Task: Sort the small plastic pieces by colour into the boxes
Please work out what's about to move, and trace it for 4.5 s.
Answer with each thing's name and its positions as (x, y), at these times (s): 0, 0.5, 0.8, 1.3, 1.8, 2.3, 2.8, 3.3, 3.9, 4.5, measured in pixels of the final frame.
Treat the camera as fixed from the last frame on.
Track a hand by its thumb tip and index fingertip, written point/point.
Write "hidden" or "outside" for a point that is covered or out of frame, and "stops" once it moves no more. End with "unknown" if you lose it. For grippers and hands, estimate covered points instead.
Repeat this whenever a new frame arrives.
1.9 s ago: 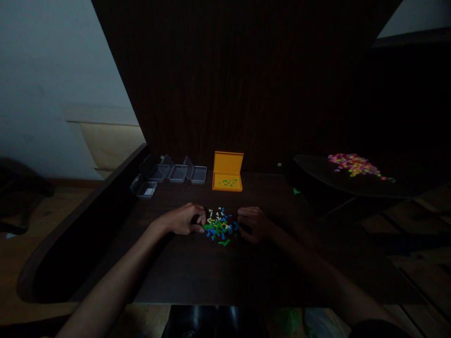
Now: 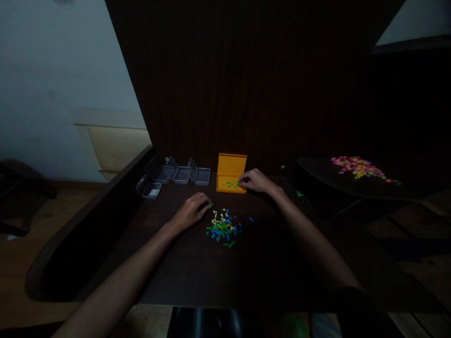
small green plastic piece: (211, 205) (210, 202) (209, 198) (209, 199) (231, 181) (233, 179) (234, 181) (234, 180) (234, 180) hidden
small green plastic piece: hidden hidden hidden hidden hidden hidden (210, 227) (206, 222) (205, 217) hidden
left hand: (210, 207)/(211, 206) (209, 204)/(211, 197) (208, 202)/(206, 192) (210, 203)/(207, 194) (213, 229)/(208, 219) (209, 235)/(207, 228) (207, 228)/(208, 227) (203, 224)/(207, 222) (203, 219)/(203, 223) (205, 203)/(205, 205)
right hand: (242, 185)/(238, 184) (243, 185)/(238, 185) (224, 193)/(219, 189) (212, 200)/(207, 199) (233, 181)/(228, 179) (236, 180)/(233, 179) (239, 180)/(234, 179) (221, 199)/(217, 199) (211, 227)/(210, 226) (226, 190)/(224, 191)

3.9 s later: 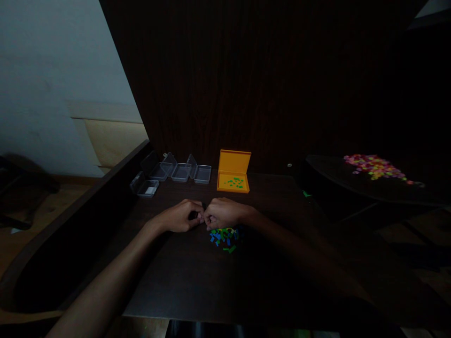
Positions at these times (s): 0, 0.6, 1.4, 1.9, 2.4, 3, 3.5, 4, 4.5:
small green plastic piece: (204, 219) hidden hidden (240, 177) stops
left hand: (201, 220)/(202, 224) (205, 203)/(205, 206) stops
right hand: (210, 229)/(209, 228) (227, 190)/(225, 191) (237, 176)/(236, 178) (240, 175)/(240, 176) (241, 178)/(239, 176) (242, 180)/(239, 179) stops

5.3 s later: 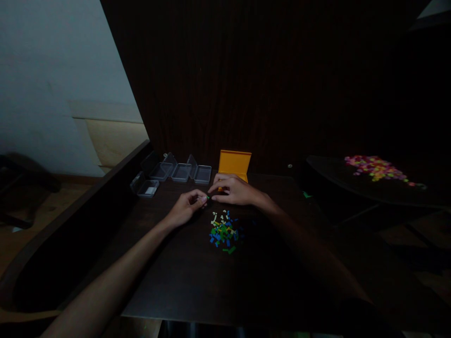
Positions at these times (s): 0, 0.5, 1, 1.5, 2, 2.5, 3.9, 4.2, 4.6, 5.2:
small green plastic piece: (209, 197) (209, 197) (242, 177) (242, 178) (243, 179) (243, 178) (237, 179) hidden hidden hidden
left hand: (210, 198)/(207, 203) (210, 196)/(207, 203) (208, 193)/(210, 202) (207, 192)/(210, 201) (208, 192)/(210, 201) (207, 192)/(210, 201) (212, 214)/(213, 211) (208, 230)/(215, 226) (210, 232)/(217, 231) (208, 234)/(214, 234)
right hand: (214, 198)/(208, 195) (213, 197)/(210, 197) (244, 178)/(241, 176) (245, 178)/(241, 178) (245, 178)/(242, 179) (245, 178)/(242, 178) (240, 179)/(235, 180) (228, 204)/(223, 206) (224, 227)/(219, 228) (228, 238)/(223, 237)

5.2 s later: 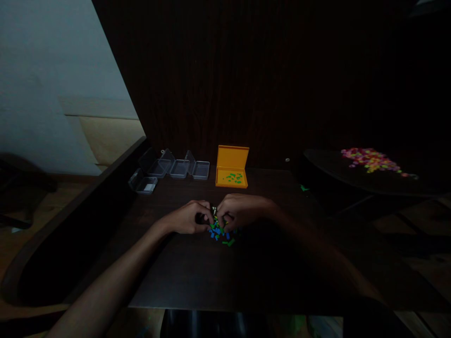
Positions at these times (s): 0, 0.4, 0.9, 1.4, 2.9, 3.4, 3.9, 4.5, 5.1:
long green plastic piece: (230, 242) (231, 243) (235, 214) (235, 173) (237, 173) (241, 172) hidden hidden hidden
small green plastic piece: hidden hidden hidden (209, 220) (220, 173) (222, 173) stops
left hand: (207, 228)/(213, 227) (207, 227)/(211, 227) (207, 228)/(210, 228) (207, 224)/(210, 223) (219, 172)/(219, 171) (221, 174)/(224, 171) (222, 185)/(227, 185) (218, 222)/(225, 223) (221, 226)/(224, 228)
right hand: (227, 231)/(222, 231) (236, 246)/(230, 245) (240, 214)/(235, 215) (237, 173)/(235, 173) (241, 175)/(234, 173) (244, 173)/(237, 172) (237, 192)/(229, 193) (234, 223)/(227, 221) (235, 225)/(228, 223)

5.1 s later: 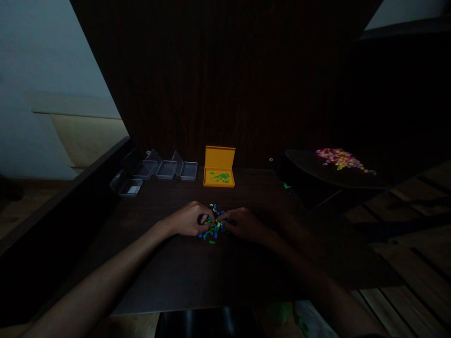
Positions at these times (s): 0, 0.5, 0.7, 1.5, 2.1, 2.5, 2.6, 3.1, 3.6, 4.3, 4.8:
left hand: (209, 225)/(212, 227) (208, 225)/(212, 226) (205, 224)/(212, 226) (209, 227)/(215, 228) (215, 231)/(212, 228) (215, 230)/(211, 229) (216, 231)/(212, 230) (213, 232)/(213, 234) (215, 233)/(218, 235) (215, 229)/(214, 236) (217, 225)/(217, 232)
right hand: (223, 223)/(216, 222) (222, 223)/(216, 222) (222, 223)/(215, 222) (223, 220)/(221, 221) (227, 217)/(223, 219) (228, 215)/(225, 218) (230, 213)/(228, 216) (236, 208)/(234, 211) (240, 214)/(239, 216) (240, 224)/(236, 227) (242, 228)/(236, 226)

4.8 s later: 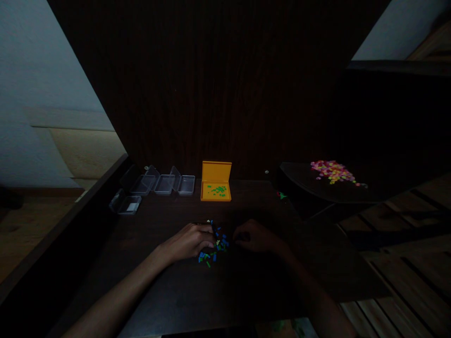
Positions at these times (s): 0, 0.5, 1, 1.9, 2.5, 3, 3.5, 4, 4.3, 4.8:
small green plastic piece: (214, 244) (208, 189) stops
small green plastic piece: (234, 239) (232, 241) (231, 240) (228, 190) (224, 189) hidden hidden hidden hidden hidden
left hand: (213, 244)/(214, 250) (206, 191)/(207, 191) (208, 190)/(206, 192) (194, 211)/(205, 207) (196, 218)/(203, 217) (196, 232)/(203, 232) (194, 238)/(199, 240) (193, 238)/(199, 239) (193, 239)/(202, 238) (196, 236)/(202, 237)
right hand: (238, 244)/(233, 242) (235, 244)/(229, 243) (233, 245)/(229, 244) (229, 192)/(226, 193) (225, 193)/(222, 193) (209, 232)/(205, 232) (213, 237)/(210, 237) (214, 236)/(212, 238) (216, 238)/(211, 237) (218, 239)/(213, 237)

